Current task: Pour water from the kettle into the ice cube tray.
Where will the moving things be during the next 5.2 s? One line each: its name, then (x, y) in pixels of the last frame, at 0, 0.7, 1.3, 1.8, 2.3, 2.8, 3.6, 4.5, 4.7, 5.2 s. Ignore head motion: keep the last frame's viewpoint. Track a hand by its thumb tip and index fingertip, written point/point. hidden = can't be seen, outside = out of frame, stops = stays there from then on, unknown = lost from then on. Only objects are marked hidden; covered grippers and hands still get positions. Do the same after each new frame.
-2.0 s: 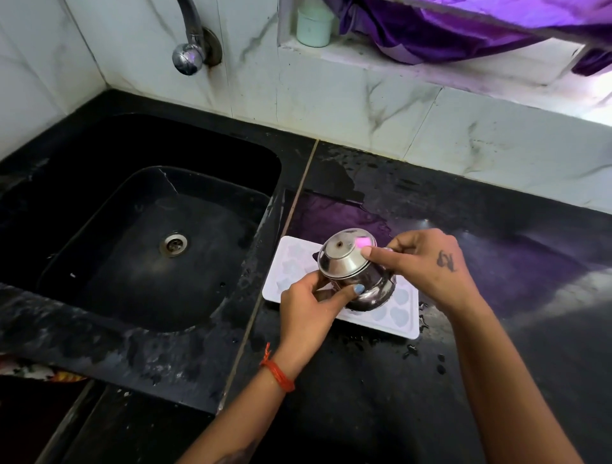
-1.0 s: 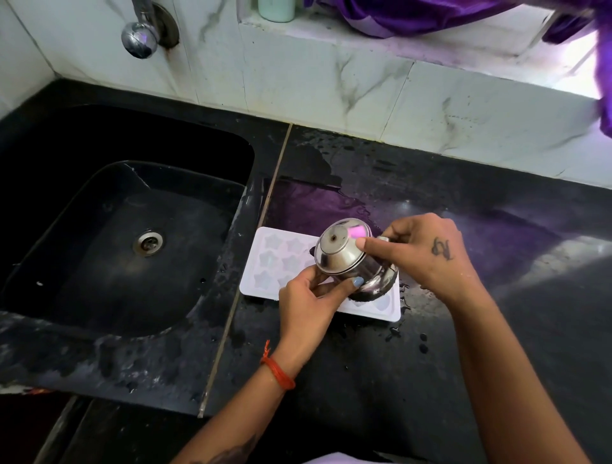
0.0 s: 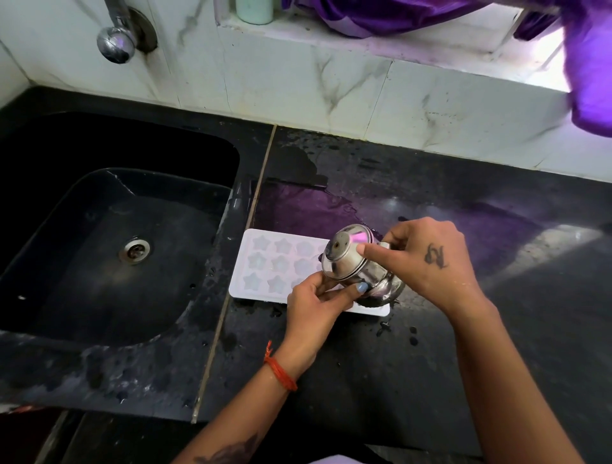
small steel kettle: (362, 264) (382, 271) (387, 271) (403, 273) (413, 277) (418, 275) (436, 281) (438, 280) (411, 279) (327, 274)
left hand: (367, 289)/(353, 277) (390, 293)/(373, 280) (393, 294)/(379, 281) (405, 295)/(392, 278) (411, 301)/(403, 287) (430, 298)/(408, 281) (431, 306)/(428, 292) (454, 303)/(430, 282) (427, 301)/(401, 276) (329, 296)/(324, 283)
right hand: (357, 238)/(385, 261) (384, 244)/(406, 265) (385, 243)/(410, 268) (408, 248)/(429, 270) (414, 246)/(436, 271) (428, 254)/(444, 274) (438, 252)/(461, 276) (450, 258)/(463, 280) (423, 253)/(435, 272) (319, 248)/(348, 267)

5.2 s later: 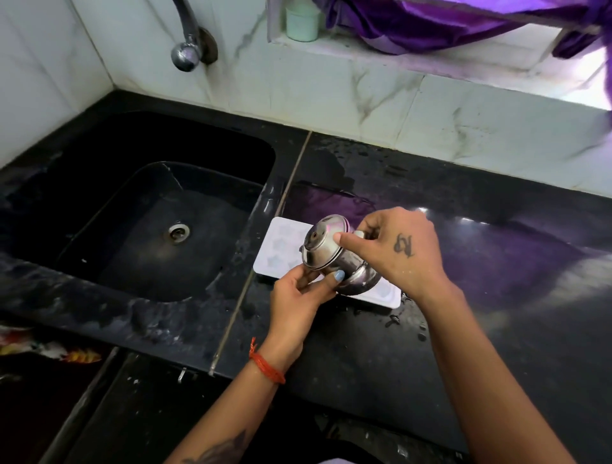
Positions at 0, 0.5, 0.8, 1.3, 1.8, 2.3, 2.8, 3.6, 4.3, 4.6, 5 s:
small steel kettle: (340, 254) (315, 253) (318, 255) (335, 259) (340, 259) (350, 260) (366, 267) (374, 270) (391, 275) (391, 276) (403, 281)
left hand: (340, 276)/(337, 264) (316, 276)/(316, 265) (322, 276)/(316, 265) (339, 283)/(333, 270) (342, 282)/(340, 273) (354, 282)/(343, 270) (367, 292)/(362, 281) (383, 291)/(367, 280) (391, 304)/(389, 291) (393, 302)/(388, 288) (410, 304)/(393, 289)
right hand: (335, 228)/(359, 248) (304, 227)/(325, 237) (313, 231)/(337, 249) (334, 235)/(356, 254) (332, 230)/(353, 246) (353, 238)/(370, 257) (362, 241)/(385, 263) (379, 248)/(396, 267) (391, 248)/(411, 268) (392, 251)/(415, 275) (411, 259)/(427, 282)

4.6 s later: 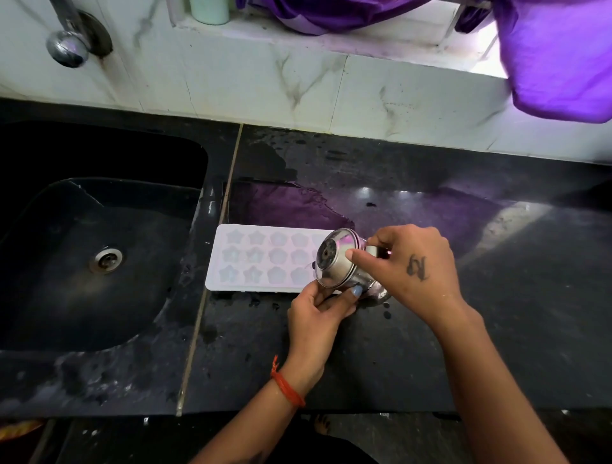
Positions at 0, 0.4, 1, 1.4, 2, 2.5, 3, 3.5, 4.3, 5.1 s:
small steel kettle: (351, 266) (363, 269) (371, 270) (380, 271) (396, 277) (399, 275) (403, 274) (390, 256) (274, 198) (254, 126)
left hand: (357, 291)/(350, 278) (374, 290)/(354, 278) (377, 297)/(373, 284) (386, 296)/(372, 280) (401, 302)/(390, 289) (402, 301)/(396, 289) (408, 298)/(393, 284) (393, 278)/(360, 253) (281, 219)/(247, 182) (262, 141)/(233, 117)
right hand: (348, 242)/(374, 261) (368, 247)/(386, 266) (370, 246)/(393, 265) (388, 253)/(404, 270) (400, 255)/(419, 275) (397, 249)/(419, 270) (408, 253)/(423, 269) (404, 237)/(413, 253) (292, 180)/(300, 196) (270, 117)/(276, 123)

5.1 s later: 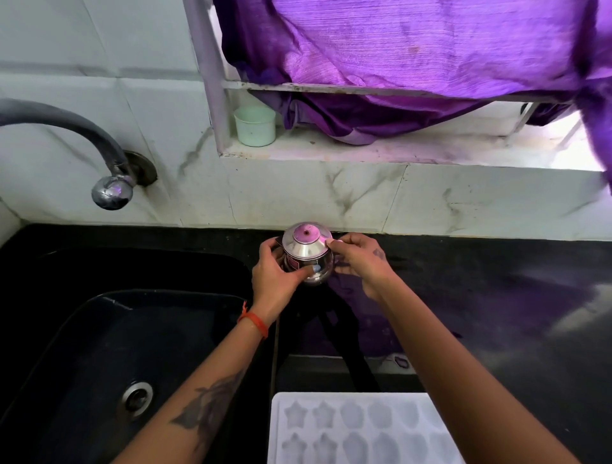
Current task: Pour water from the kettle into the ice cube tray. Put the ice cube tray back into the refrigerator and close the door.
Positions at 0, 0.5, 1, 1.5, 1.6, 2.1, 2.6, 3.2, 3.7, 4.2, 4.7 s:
white ice cube tray: (368, 440) (368, 440) (368, 440) (368, 440) (368, 440) (367, 449) outside outside hidden hidden hidden
left hand: (318, 269)/(282, 240) (318, 259)/(283, 234) (311, 303)/(268, 269) (309, 432)/(259, 378) (306, 446)/(256, 395) outside/(270, 440) outside outside unknown
right hand: (325, 241)/(333, 246) (325, 234)/(331, 240) (355, 277)/(373, 259) (419, 414)/(437, 378) (433, 429)/(450, 394) (453, 447)/(454, 409) (416, 450)/(414, 403) outside unknown

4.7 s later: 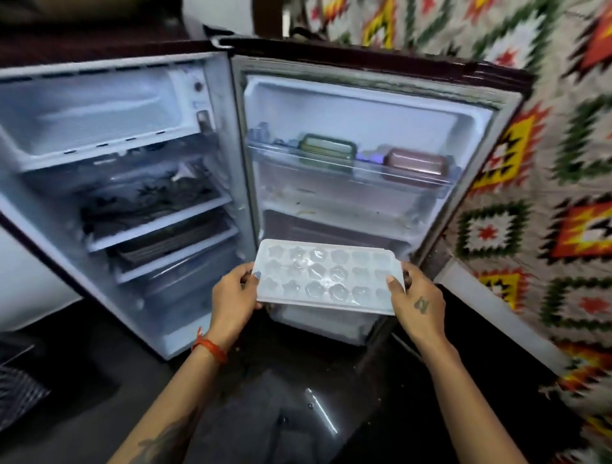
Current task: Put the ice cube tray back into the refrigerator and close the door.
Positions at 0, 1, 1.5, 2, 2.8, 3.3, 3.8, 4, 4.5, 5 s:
white ice cube tray: (328, 276) (156, 206) (135, 171) (116, 133) (108, 124) stops
left hand: (254, 271)/(261, 264) (81, 228)/(89, 216) (74, 195)/(72, 186) (77, 160)/(57, 150) (74, 138)/(47, 139) (79, 134)/(46, 131) (98, 154)/(67, 144) (107, 165)/(76, 155) (143, 207)/(114, 195) (235, 245)/(207, 230)
right hand: (390, 277)/(394, 263) (209, 187)/(211, 179) (180, 148)/(184, 143) (159, 112)/(166, 109) (149, 109)/(156, 110) (142, 112)/(154, 114) (123, 136)/(125, 126) (121, 148)/(125, 138) (156, 203)/(160, 190) (244, 243)/(242, 227)

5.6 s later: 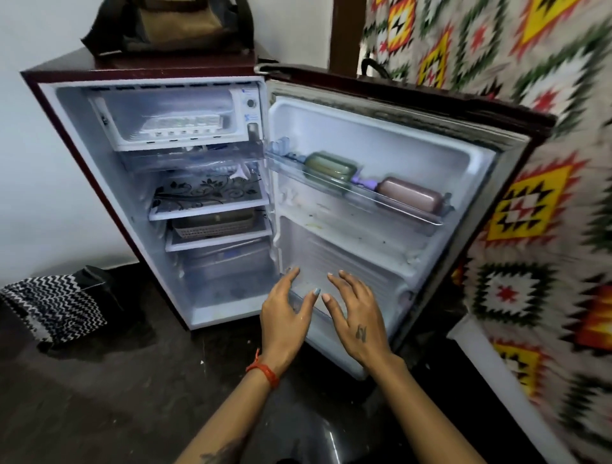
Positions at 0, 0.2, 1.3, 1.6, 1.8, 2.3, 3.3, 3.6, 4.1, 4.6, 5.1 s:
maroon refrigerator door: (368, 225) (368, 225) (394, 222) (397, 222) (402, 231) (364, 250) (216, 237) (202, 213) (183, 189) (167, 172) (164, 167)
left hand: (315, 290)/(298, 266) (349, 297)/(331, 271) (467, 259)/(426, 232) (460, 256)/(421, 236) (448, 261)/(414, 246) (394, 297)/(329, 286) (192, 295)/(114, 278) (151, 267)/(75, 249) (114, 233)/(53, 213) (94, 201)/(50, 176) (93, 182)/(48, 153)
right hand: (327, 294)/(329, 273) (356, 300)/(361, 278) (471, 228)/(490, 212) (477, 230)/(488, 216) (484, 242)/(477, 230) (408, 299)/(395, 285) (213, 274)/(206, 266) (165, 252)/(159, 227) (133, 233)/(124, 201) (115, 200)/(115, 175) (122, 196)/(119, 164)

